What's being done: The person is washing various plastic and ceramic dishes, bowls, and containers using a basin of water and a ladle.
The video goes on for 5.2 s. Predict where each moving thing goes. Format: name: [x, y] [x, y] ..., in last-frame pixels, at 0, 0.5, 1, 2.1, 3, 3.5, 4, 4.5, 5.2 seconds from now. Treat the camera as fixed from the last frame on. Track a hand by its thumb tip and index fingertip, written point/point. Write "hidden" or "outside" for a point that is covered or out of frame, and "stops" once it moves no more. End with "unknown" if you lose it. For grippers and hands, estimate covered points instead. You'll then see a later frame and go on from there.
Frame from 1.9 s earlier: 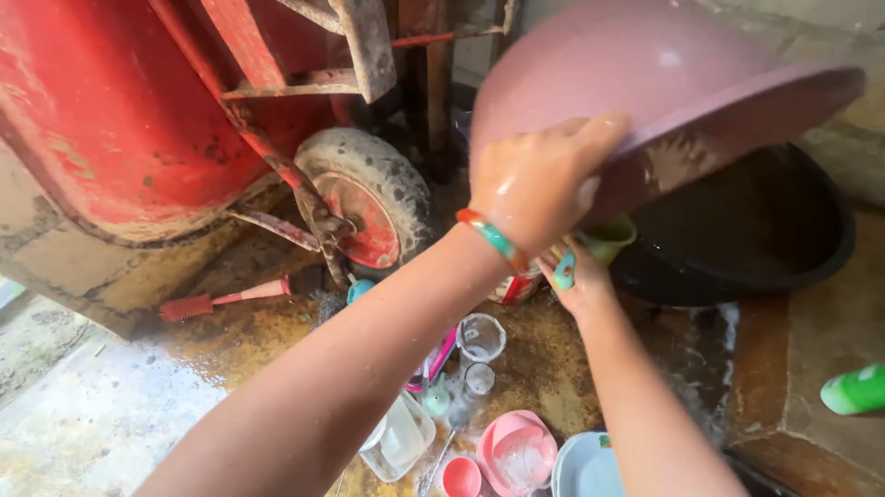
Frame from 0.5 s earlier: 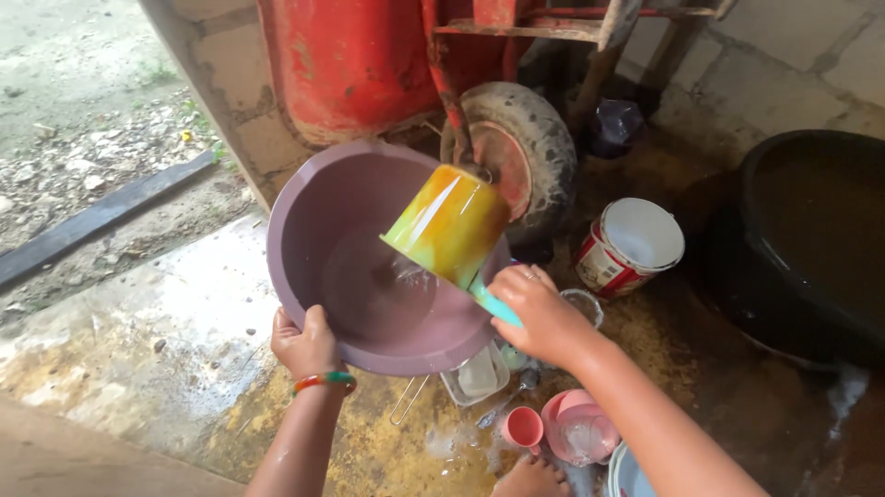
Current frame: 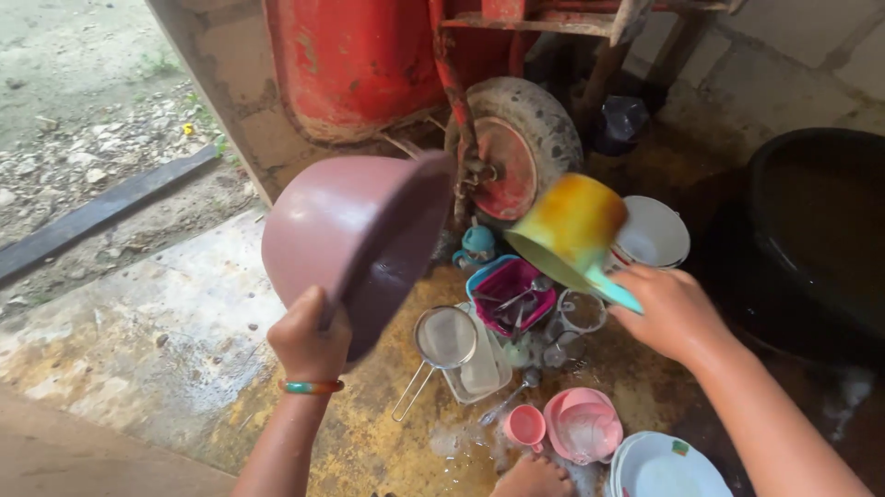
mauve plastic basin: [359, 251] [363, 261] [349, 293] [363, 275] stops
green ladle with turquoise handle: [570, 232] [589, 245] [493, 231] [740, 255] outside outside [863, 211] [839, 213] outside
white ceramic bowl with red and green motifs: [669, 472] [669, 472] [669, 472] [654, 484] [635, 341] [656, 325] [660, 320] [722, 297] [760, 260]
left hand: [328, 297]/[324, 315] [305, 300]/[303, 281] [313, 344]/[274, 368] [612, 491]/[603, 461] [580, 327]/[589, 329] [596, 315]/[594, 292] [610, 318]/[589, 296] [692, 289]/[703, 268] [721, 251]/[730, 249]
right hand: [615, 315]/[609, 284] [612, 305]/[623, 285] [544, 285]/[538, 280] [780, 324]/[767, 319] [856, 313]/outside outside [765, 276]/[768, 292] [760, 286]/[772, 305] [861, 288]/outside

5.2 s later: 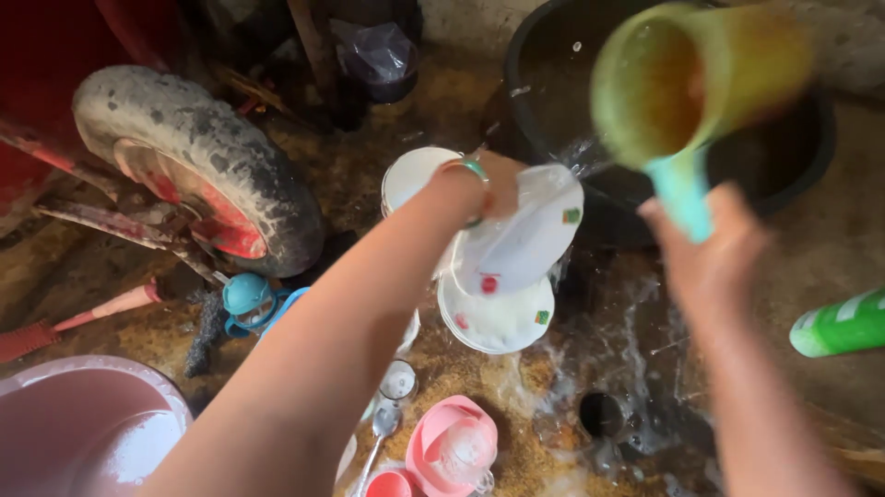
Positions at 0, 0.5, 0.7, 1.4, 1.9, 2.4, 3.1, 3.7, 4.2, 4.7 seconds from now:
green ladle with turquoise handle: [684, 83] [676, 142] [645, 120] [612, 114] [531, 135] [554, 124] [537, 259] [589, 238] [580, 194] [605, 164]
white ceramic bowl with red and green motifs: [520, 232] [517, 249] [550, 233] [337, 253] [220, 380] [137, 469] [115, 480] stops
white ceramic bowl with red and green motifs: [498, 311] [498, 311] [498, 311] [498, 311] [498, 311] [498, 311] [484, 300] [498, 309] [509, 282] [523, 255]
left hand: [508, 208]/[520, 197] [521, 197]/[511, 186] [535, 215]/[559, 197] [279, 273]/[287, 264] unknown
right hand: [646, 205]/[686, 223] [700, 211]/[699, 225] [687, 217]/[707, 232] [618, 209]/[618, 234] [546, 216]/[554, 242] [574, 205]/[581, 235] [623, 310]/[659, 318] [676, 307]/[722, 310] [644, 271]/[685, 271] [652, 276]/[682, 254]

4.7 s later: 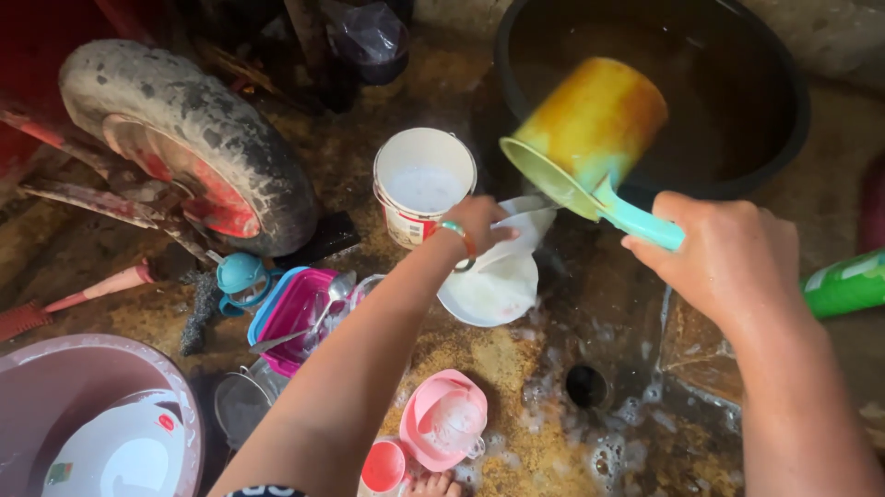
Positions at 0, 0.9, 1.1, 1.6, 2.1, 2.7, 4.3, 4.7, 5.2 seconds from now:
green ladle with turquoise handle: [586, 138] [644, 104] [599, 138] [654, 142] [661, 155] [595, 191] [481, 172] [509, 176] [528, 247]
white ceramic bowl with red and green motifs: [509, 232] [507, 227] [505, 230] [446, 228] [447, 230] [103, 402] hidden [132, 440] [132, 440]
white ceramic bowl with red and green motifs: [488, 286] [488, 286] [488, 286] [488, 286] [488, 286] [488, 286] [488, 286] [488, 286] [469, 279]
left hand: [518, 235]/[506, 230] [515, 225]/[508, 217] [519, 220]/[503, 208] [444, 168]/[435, 179] [419, 171]/[418, 196] [12, 374]/[37, 378] unknown
right hand: [632, 245]/[659, 223] [715, 162]/[712, 162] [700, 177]/[692, 180] [778, 151]/[756, 186] [656, 228]/[644, 220] [601, 229]/[606, 251] [504, 223]/[504, 247] [535, 232]/[542, 249] [574, 282]/[592, 291]

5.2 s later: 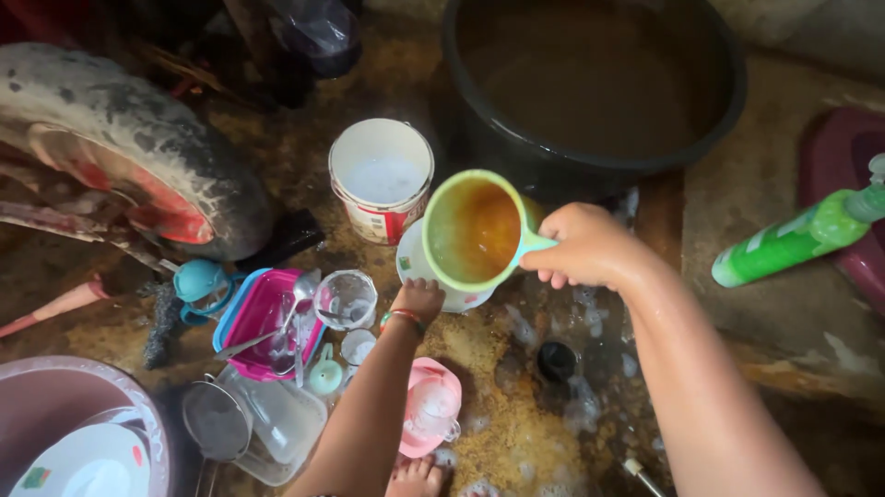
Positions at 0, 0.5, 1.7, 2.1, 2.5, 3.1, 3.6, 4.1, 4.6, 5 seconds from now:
green ladle with turquoise handle: [478, 231] [482, 267] [519, 186] [588, 166] [586, 64] [590, 91] [517, 62] [606, 140] [523, 166] [489, 190]
white ceramic bowl with red and green motifs: [434, 268] [423, 264] [456, 253] [458, 240] [471, 218] [471, 210] [483, 243] [367, 244] outside outside
left hand: [435, 299]/[435, 297] [442, 311]/[447, 297] [469, 249]/[450, 241] [471, 230]/[460, 223] [478, 209]/[470, 200] [480, 203]/[473, 201] [516, 221]/[496, 216] [326, 178]/[334, 205] outside outside/[114, 489]
right hand: [524, 262]/[542, 270] [532, 287]/[555, 287] [543, 230]/[571, 228] [593, 219]/[615, 209] [600, 151]/[632, 134] [598, 140]/[602, 159] [524, 119]/[530, 153] [587, 176]/[588, 206] [532, 204]/[541, 233] [504, 223]/[521, 251]

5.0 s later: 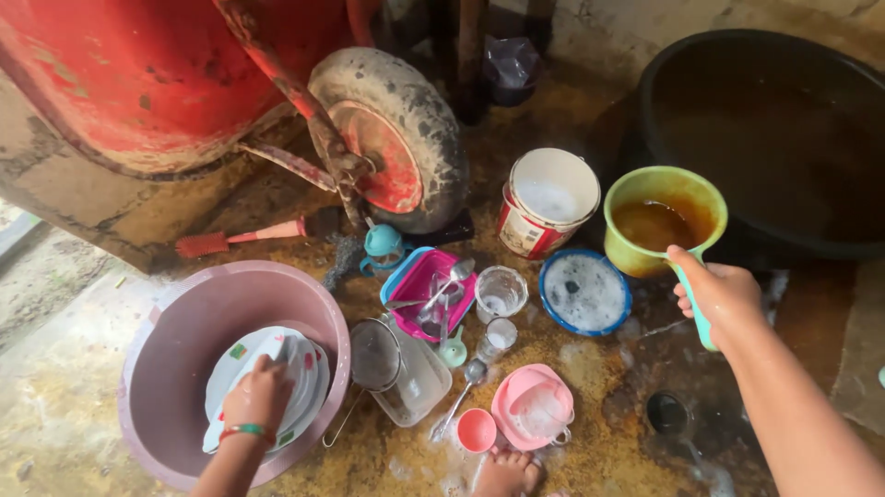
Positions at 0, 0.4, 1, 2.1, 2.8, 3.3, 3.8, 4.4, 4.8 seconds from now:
green ladle with turquoise handle: [664, 218] [644, 226] [657, 236] [745, 216] [802, 126] outside [770, 185] [678, 164] [658, 174]
white ceramic bowl with red and green motifs: [260, 389] [262, 377] [287, 374] stops
blue plastic bowl: [585, 291] [585, 291] [585, 291] [636, 268] [663, 200] [602, 239] [567, 206] [589, 229] [438, 227]
left hand: [291, 381]/[286, 374] [301, 394]/[325, 353] [378, 270]/[376, 268] [628, 238]/[627, 235] [653, 227]/[665, 216] [542, 201]/[556, 224] [527, 293]/[539, 292] [567, 226]/[579, 217] [381, 202]/[390, 206]
right hand: [672, 249]/[678, 280] [660, 256]/[665, 281] [679, 273]/[698, 296] [762, 264]/[796, 288] [789, 230]/[838, 230] [881, 217]/[879, 228] [834, 202]/[831, 217] [742, 214]/[757, 245] [736, 210]/[740, 238]

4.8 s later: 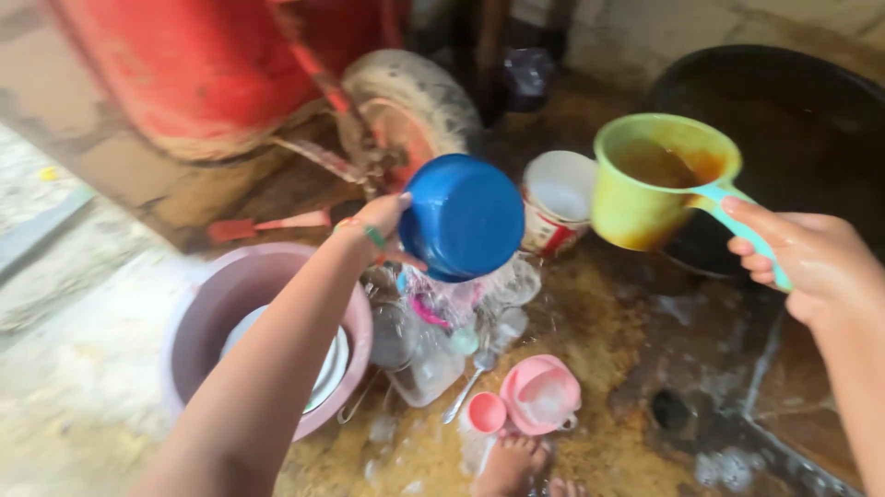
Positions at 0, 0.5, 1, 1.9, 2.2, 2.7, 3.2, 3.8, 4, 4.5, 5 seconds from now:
green ladle with turquoise handle: [661, 175] [603, 232] [587, 267] [675, 222] [739, 194] [670, 187] [714, 166] [730, 123] [719, 144] [659, 171] [628, 139]
blue plastic bowl: [462, 217] [318, 330] [280, 350] stops
clear glass mug and small glass: [512, 295] [512, 295] [505, 294] [550, 284] [569, 236] [573, 270] [570, 256] [552, 252] [433, 265] [271, 368] [259, 346]
left hand: [409, 196]/[416, 201] [306, 331]/[303, 329] [506, 318]/[503, 298] [518, 272]/[523, 278] [515, 229]/[535, 228] [578, 288]/[583, 277] [536, 233]/[539, 244] [496, 243]/[516, 245] [397, 267]/[398, 282] [254, 352]/[238, 368] [381, 283]/[367, 284]
right hand: [730, 208]/[734, 234] [661, 253]/[674, 279] [639, 287]/[668, 298] [715, 261]/[753, 272] [784, 240]/[817, 251] [713, 256]/[741, 242] [763, 241]/[801, 229] [752, 222]/[799, 212] [750, 222]/[789, 220] [703, 234]/[739, 222] [675, 203]/[680, 213]

